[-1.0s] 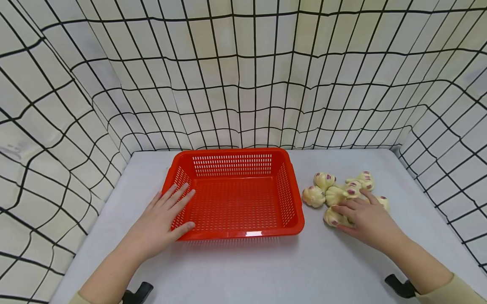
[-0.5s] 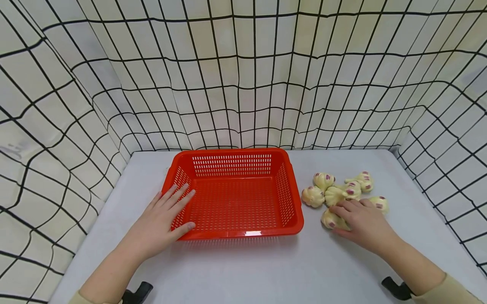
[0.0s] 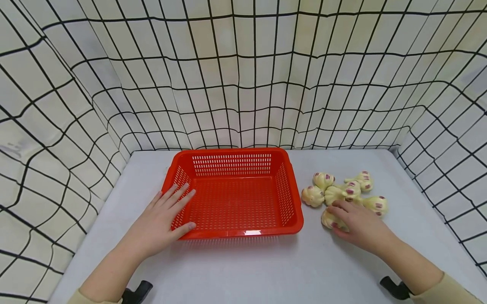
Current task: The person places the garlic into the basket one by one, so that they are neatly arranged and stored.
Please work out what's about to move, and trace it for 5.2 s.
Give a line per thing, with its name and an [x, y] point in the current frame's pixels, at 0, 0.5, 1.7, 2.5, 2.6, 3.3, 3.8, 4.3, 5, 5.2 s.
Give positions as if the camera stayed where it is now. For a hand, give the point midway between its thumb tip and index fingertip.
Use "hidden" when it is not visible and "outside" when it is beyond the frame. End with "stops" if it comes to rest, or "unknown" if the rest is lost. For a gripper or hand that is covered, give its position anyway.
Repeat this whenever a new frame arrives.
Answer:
white garlic bulb: [330, 220] [332, 221] [328, 219] [332, 217] [332, 217] [331, 218] [332, 219] [332, 219] [331, 206] [327, 197]
right hand: [318, 220] [317, 219] [312, 215] [328, 208] [328, 207] [324, 207] [324, 210] [323, 210] [325, 197] [322, 186]

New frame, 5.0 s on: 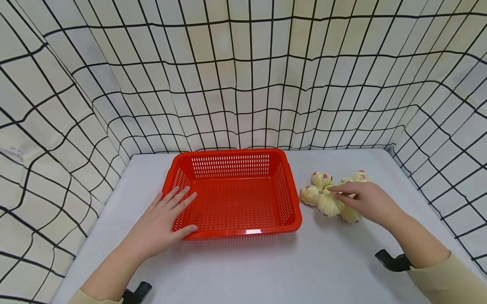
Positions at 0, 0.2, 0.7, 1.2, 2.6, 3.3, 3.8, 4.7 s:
white garlic bulb: [329, 204] [325, 195] [303, 170] [279, 165] [266, 179] stops
right hand: [322, 196] [320, 185] [297, 159] [272, 154] [256, 168] [256, 167] [261, 161] [299, 174]

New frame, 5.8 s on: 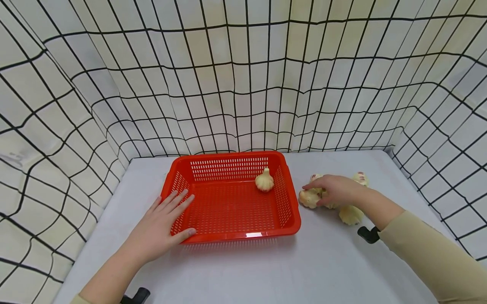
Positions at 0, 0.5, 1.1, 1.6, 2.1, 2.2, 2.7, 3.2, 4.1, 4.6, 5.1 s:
white garlic bulb: [309, 198] [308, 198] [308, 199] [309, 199] [311, 200] [311, 200] [312, 201] [314, 201] [312, 204] stops
right hand: [299, 198] [298, 196] [296, 198] [296, 199] [295, 200] [295, 201] [296, 202] [298, 203] [296, 206] [300, 202] [309, 197]

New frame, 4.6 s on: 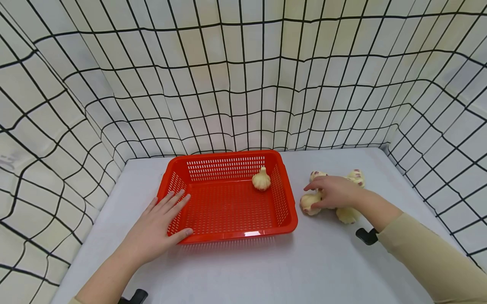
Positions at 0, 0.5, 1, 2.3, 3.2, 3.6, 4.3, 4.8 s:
white garlic bulb: [310, 203] [311, 204] [312, 203] [310, 181] [285, 169] [268, 178] [266, 193] [265, 196]
right hand: [297, 200] [305, 195] [306, 195] [302, 172] [278, 160] [261, 169] [254, 184] [257, 187]

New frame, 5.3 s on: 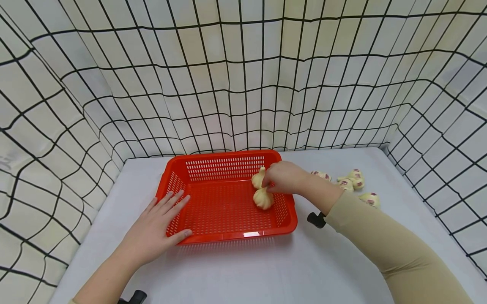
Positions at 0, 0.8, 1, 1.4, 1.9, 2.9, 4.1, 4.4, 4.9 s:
white garlic bulb: [322, 177] [322, 177] [322, 177] [322, 177] [322, 177] [319, 180] [319, 181] [317, 180] [313, 185]
right hand: [256, 189] [258, 181] [261, 177] [279, 175] [304, 179] [308, 178] [307, 178] [305, 178] [300, 184]

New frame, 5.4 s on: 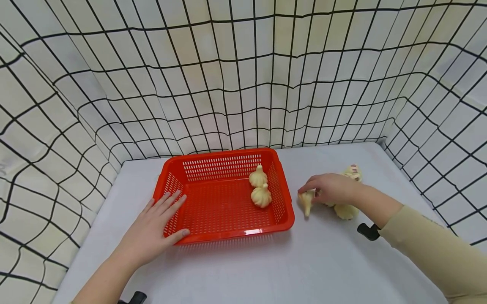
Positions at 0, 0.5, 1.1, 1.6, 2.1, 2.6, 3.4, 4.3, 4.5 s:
right hand: [295, 198] [294, 209] [297, 204] [300, 198] [303, 195] [301, 193] [297, 191] stops

